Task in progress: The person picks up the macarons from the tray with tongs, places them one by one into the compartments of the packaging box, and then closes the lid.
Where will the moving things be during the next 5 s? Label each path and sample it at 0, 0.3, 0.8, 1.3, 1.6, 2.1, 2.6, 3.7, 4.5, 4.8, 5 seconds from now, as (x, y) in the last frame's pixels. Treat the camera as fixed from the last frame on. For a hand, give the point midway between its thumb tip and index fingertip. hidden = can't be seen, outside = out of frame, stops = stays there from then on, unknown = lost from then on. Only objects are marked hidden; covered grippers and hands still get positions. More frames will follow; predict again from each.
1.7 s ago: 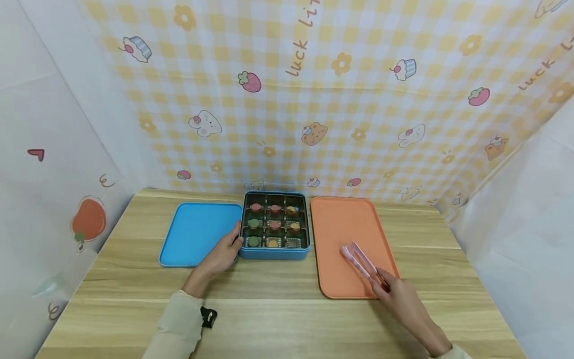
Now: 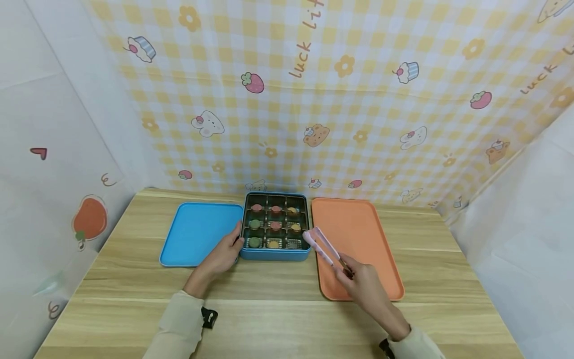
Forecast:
pink-tipped metal tongs: (329, 252) (322, 253) (318, 254) (318, 254) (318, 254) (326, 250) (343, 257) (343, 259) (347, 267) stops
pink macaron: (309, 235) (302, 237) (300, 238) (299, 239) (295, 243) stops
right hand: (332, 267) (325, 267) (321, 264) (321, 264) (321, 265) (329, 264) (347, 261) (344, 271) (324, 241) (276, 251) (252, 262)

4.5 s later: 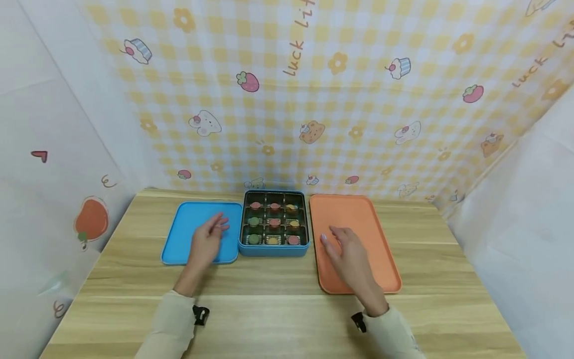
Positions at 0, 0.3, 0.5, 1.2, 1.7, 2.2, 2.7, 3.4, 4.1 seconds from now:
blue square box lid: (202, 231) (202, 231) (202, 231) (202, 231) (202, 232) (198, 233) (196, 236) (192, 236) (188, 225)
left hand: (216, 219) (186, 220) (175, 223) (156, 229) (160, 235) (153, 237) (151, 238) (146, 238) (142, 226)
right hand: (322, 236) (274, 247) (251, 258) (212, 254) (213, 250) (214, 245) (215, 242) (207, 243) (210, 233)

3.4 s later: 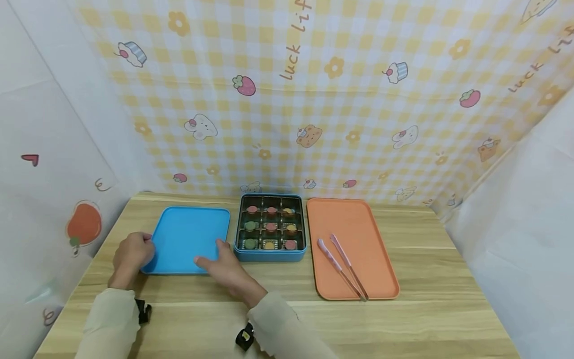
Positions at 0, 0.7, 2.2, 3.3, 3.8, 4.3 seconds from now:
blue square box lid: (187, 240) (184, 230) (221, 215) (255, 212) (264, 207) (266, 201)
left hand: (140, 242) (136, 231) (176, 210) (213, 214) (223, 212) (225, 203)
right hand: (203, 248) (205, 237) (256, 217) (287, 213) (295, 211) (300, 204)

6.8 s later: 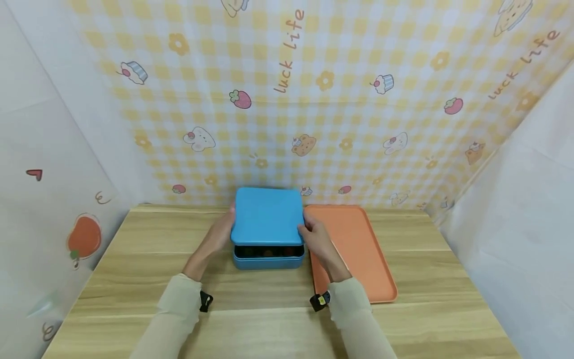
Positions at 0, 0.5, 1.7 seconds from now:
blue square box lid: (268, 215) (268, 223) (268, 230)
left hand: (230, 205) (232, 217) (235, 226)
right hand: (296, 216) (295, 223) (297, 229)

